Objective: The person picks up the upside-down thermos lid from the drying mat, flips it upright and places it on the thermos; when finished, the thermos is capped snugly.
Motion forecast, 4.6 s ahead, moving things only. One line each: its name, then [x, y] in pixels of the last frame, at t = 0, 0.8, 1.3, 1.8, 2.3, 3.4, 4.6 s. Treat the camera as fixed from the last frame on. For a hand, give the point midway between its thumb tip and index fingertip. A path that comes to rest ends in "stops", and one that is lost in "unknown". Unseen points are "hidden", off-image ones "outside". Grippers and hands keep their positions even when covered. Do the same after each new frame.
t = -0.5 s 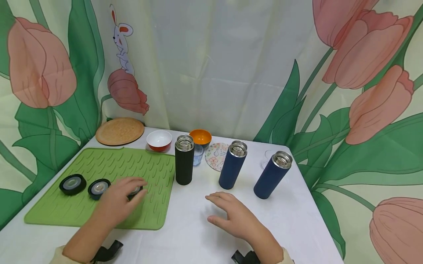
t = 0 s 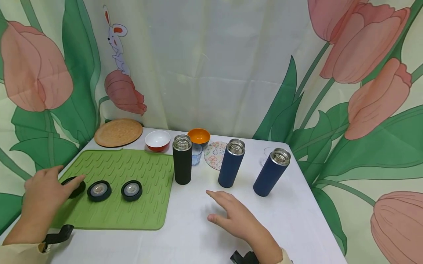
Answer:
black thermos lid with silver top: [75, 186] [72, 181] [118, 173] [153, 185] [163, 192] [194, 207] [199, 202]
left hand: [71, 174] [72, 187] [120, 176] [156, 186] [166, 194] [197, 211] [195, 201]

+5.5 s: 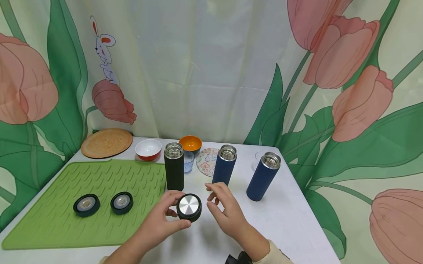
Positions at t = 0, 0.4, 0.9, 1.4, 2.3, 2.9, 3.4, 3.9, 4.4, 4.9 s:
black thermos lid with silver top: [189, 207] [191, 207] [189, 212] [180, 211] [178, 211] [169, 183] [170, 144] [174, 146] stops
left hand: [194, 210] [196, 212] [193, 215] [184, 214] [182, 212] [173, 184] [173, 146] stops
right hand: [208, 194] [199, 207] [195, 208] [191, 170] [174, 162] stops

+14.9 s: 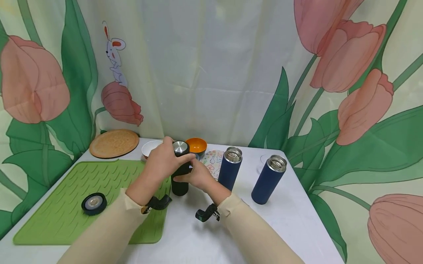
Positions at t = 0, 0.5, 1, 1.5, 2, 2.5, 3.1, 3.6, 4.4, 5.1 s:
blue thermos lid: [94, 203] [94, 203] [94, 203] [94, 203] [94, 203] [94, 203] [95, 203] [94, 200] [156, 206] [176, 210]
left hand: [185, 152] [186, 152] [188, 152] [182, 153] [154, 170] [98, 189] [94, 208] [94, 204] [159, 207] [179, 212]

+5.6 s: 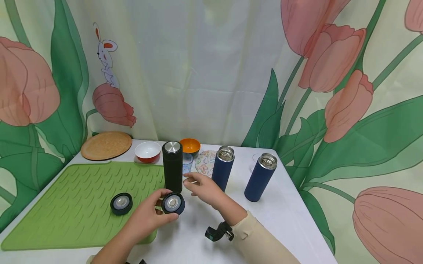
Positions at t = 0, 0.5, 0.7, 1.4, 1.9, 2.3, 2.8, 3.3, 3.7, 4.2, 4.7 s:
blue thermos lid: [173, 204] [177, 202] [179, 204] [180, 207] [182, 203] [181, 207] [179, 201] [183, 204] [183, 206] [183, 209] [183, 212]
left hand: [177, 205] [181, 202] [182, 205] [185, 210] [179, 203] [181, 208] [181, 203] [185, 206] [187, 211] [187, 214] [188, 216]
right hand: [185, 180] [184, 201] [185, 204] [183, 209] [186, 204] [186, 207] [192, 197] [187, 204] [187, 207] [218, 175] [227, 165]

